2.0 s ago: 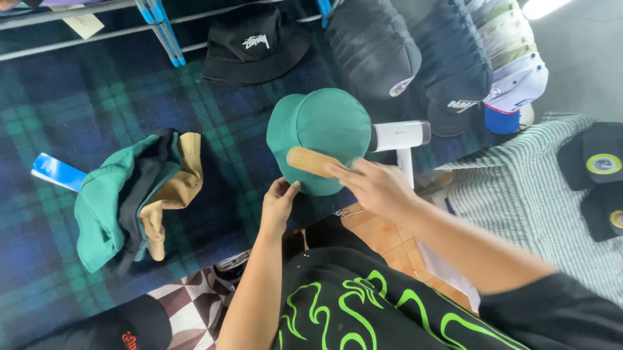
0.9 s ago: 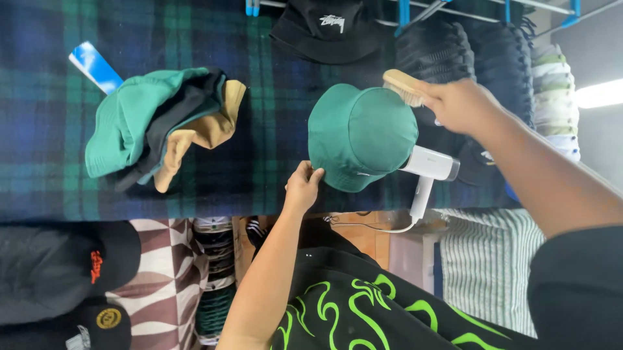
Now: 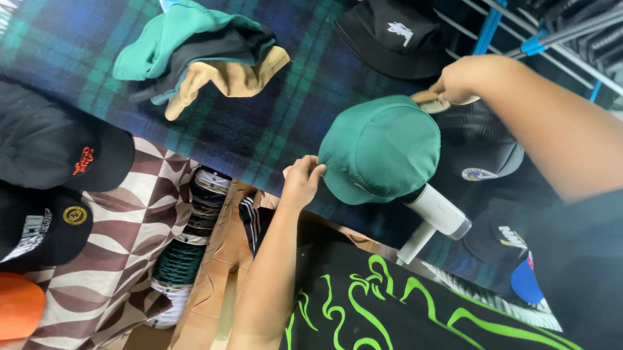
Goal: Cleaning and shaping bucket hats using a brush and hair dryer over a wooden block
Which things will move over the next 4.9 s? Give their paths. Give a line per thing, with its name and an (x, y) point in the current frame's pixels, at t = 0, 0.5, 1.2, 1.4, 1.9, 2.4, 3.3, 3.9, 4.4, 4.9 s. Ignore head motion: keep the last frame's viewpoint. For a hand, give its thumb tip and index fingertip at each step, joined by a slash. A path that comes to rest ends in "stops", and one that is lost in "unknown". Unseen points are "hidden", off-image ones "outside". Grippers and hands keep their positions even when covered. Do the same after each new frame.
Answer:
wooden brush: (432, 99) (410, 215) (401, 229) (424, 173) (333, 214) (254, 157) (289, 131) stops
white hair dryer: (437, 213) (437, 213) (437, 213) (437, 213) (437, 213) (437, 211) (445, 207) (466, 174) (471, 144) (470, 101)
left hand: (323, 167)/(320, 168) (325, 164)/(321, 164) (323, 174)/(319, 176) (319, 171)/(316, 173) (375, 245)/(383, 201) (271, 165)/(260, 151) (368, 133)/(373, 110) (436, 140)/(439, 109) (435, 142)/(441, 110) (442, 135)/(445, 109)
right hand: (439, 100)/(429, 93) (419, 235)/(420, 217) (411, 260)/(417, 236) (423, 198)/(435, 179) (363, 240)/(349, 229) (399, 231)/(424, 225) (412, 237)/(437, 230) (444, 220)/(464, 199) (470, 195)/(484, 166) (502, 149)/(489, 117)

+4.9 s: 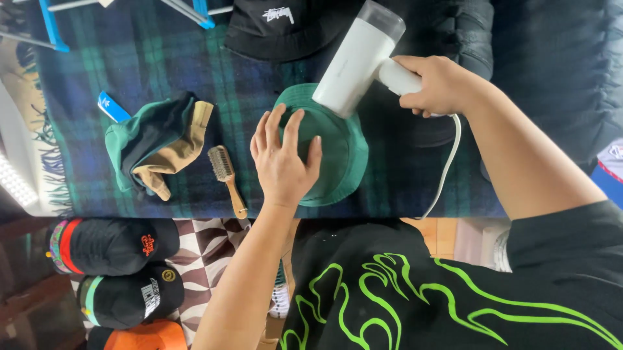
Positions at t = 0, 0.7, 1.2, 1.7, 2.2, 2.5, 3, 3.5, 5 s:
white hair dryer: (359, 60) (301, 48) (263, 58) (251, 75) (347, 51) (395, 87) (412, 149) (393, 194) (265, 237)
left hand: (315, 136)/(300, 113) (308, 134)/(300, 117) (305, 134)/(304, 120) (303, 134)/(305, 120) (300, 136)/(303, 123) (310, 138)/(307, 122) (324, 146)/(321, 123) (340, 163)/(344, 131) (284, 268)/(277, 257)
right hand: (408, 101)/(390, 64) (353, 49)/(342, 48) (302, 39)/(299, 47) (277, 52)/(287, 56) (379, 97)/(375, 58) (419, 148)/(423, 103) (406, 207)/(425, 173) (360, 231)/(381, 211) (275, 270)/(285, 249)

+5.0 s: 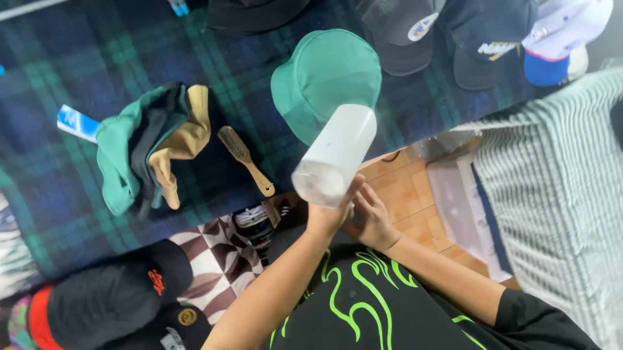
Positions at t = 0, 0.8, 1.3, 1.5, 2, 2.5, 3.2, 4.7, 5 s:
white hair dryer: (336, 156) (319, 172) (339, 166) (336, 172) (338, 172) (294, 166) (244, 91) (340, 41) (381, 10)
left hand: (364, 178)/(348, 178) (340, 173)/(345, 176) (366, 158)/(362, 161) (358, 164)/(356, 167) (362, 166)/(336, 174) (308, 168)/(312, 170) (255, 99)/(254, 113) (370, 78)/(311, 78) (412, 52)/(354, 36)
right hand: (334, 217)/(342, 184) (315, 64)/(300, 45) (315, 63)/(302, 46) (316, 63)/(302, 46) (317, 63)/(303, 47) (318, 64)/(304, 45) (318, 68)/(305, 46) (353, 134)/(377, 77) (356, 132)/(373, 78)

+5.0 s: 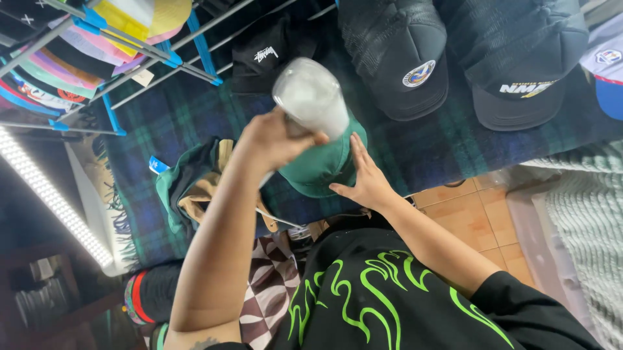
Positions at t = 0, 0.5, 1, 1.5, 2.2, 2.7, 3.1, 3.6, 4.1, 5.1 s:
green bucket hat with white logo: (323, 156) (323, 156) (323, 156) (323, 156) (323, 156) (323, 156) (323, 156) (326, 142) (312, 128) (306, 144)
white hair dryer: (311, 99) (252, 121) (261, 169) (360, 178) (431, 146) (428, 131) (413, 139) stops
left hand: (329, 141)/(292, 122) (281, 145)/(251, 155) (289, 190)/(257, 200) (377, 199)/(347, 196) (441, 178)/(421, 166) (328, 204)/(323, 193) (274, 181)/(269, 177) (274, 150)/(273, 140) (249, 152)/(250, 137) (241, 172)/(237, 176)
right hand: (331, 189)/(353, 136) (341, 198)/(353, 140) (364, 206)/(360, 158) (406, 205)/(397, 174) (431, 205)/(438, 194) (427, 187)/(441, 176) (387, 151)/(384, 140) (366, 127)/(364, 114) (373, 109)/(373, 96) (402, 96)/(388, 78)

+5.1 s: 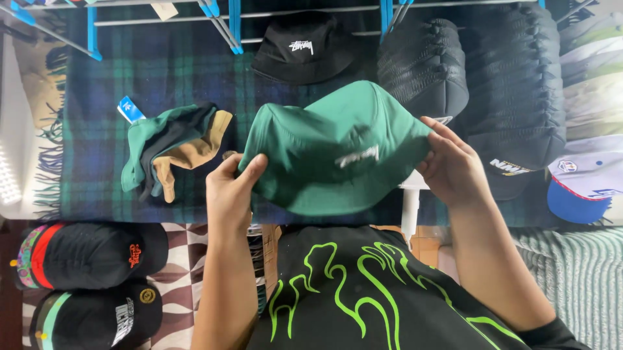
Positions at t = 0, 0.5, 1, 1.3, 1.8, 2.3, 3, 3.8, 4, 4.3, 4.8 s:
green bucket hat with white logo: (333, 151) (355, 145) (376, 195) (339, 184) (341, 196) (334, 203) (313, 158) (311, 159) (313, 166) (333, 153) (332, 136)
left hand: (264, 156)/(256, 159) (266, 167)/(275, 160) (271, 173)/(279, 170) (265, 187)/(262, 187) (270, 184)/(269, 182) (271, 190)/(267, 188) (301, 127)/(290, 95) (307, 87)/(304, 58) (307, 95)/(309, 75) (257, 114)/(285, 104) (293, 138)/(292, 135)
right hand: (436, 141)/(426, 120) (482, 163)/(464, 117) (472, 172)/(429, 116) (452, 192)/(399, 129) (404, 224)/(370, 173) (393, 220)/(386, 221) (370, 217)/(372, 203) (365, 200)/(339, 184) (355, 211)/(333, 167) (377, 159)/(372, 111) (378, 169)/(375, 146)

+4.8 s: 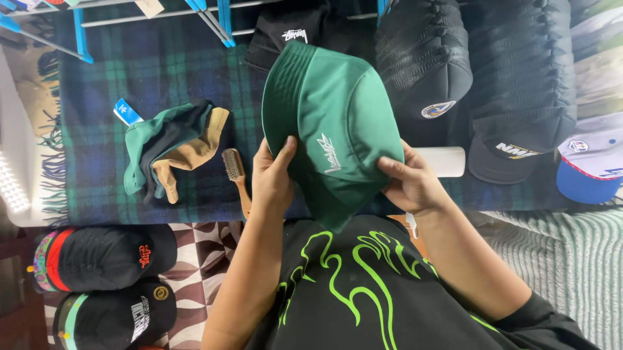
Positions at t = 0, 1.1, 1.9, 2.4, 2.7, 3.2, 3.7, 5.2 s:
green bucket hat with white logo: (331, 131) (307, 110) (298, 48) (297, 51) (298, 48) (293, 43) stops
green bucket hat: (141, 146) (141, 146) (141, 146) (141, 146) (141, 146) (141, 146) (141, 146) (380, 136)
left hand: (292, 135)/(290, 132) (242, 106)/(254, 102) (255, 70)/(254, 69) (256, 61)/(246, 68) (252, 52)/(244, 54) (253, 52)/(239, 37) (279, 61)/(261, 44) (298, 137)/(300, 116)
right hand: (381, 162)/(377, 138) (373, 94)/(354, 79) (346, 29)/(351, 16) (339, 32)/(356, 24) (349, 34)/(354, 37) (347, 22)/(350, 13) (325, 54)/(332, 22) (416, 119)/(400, 112)

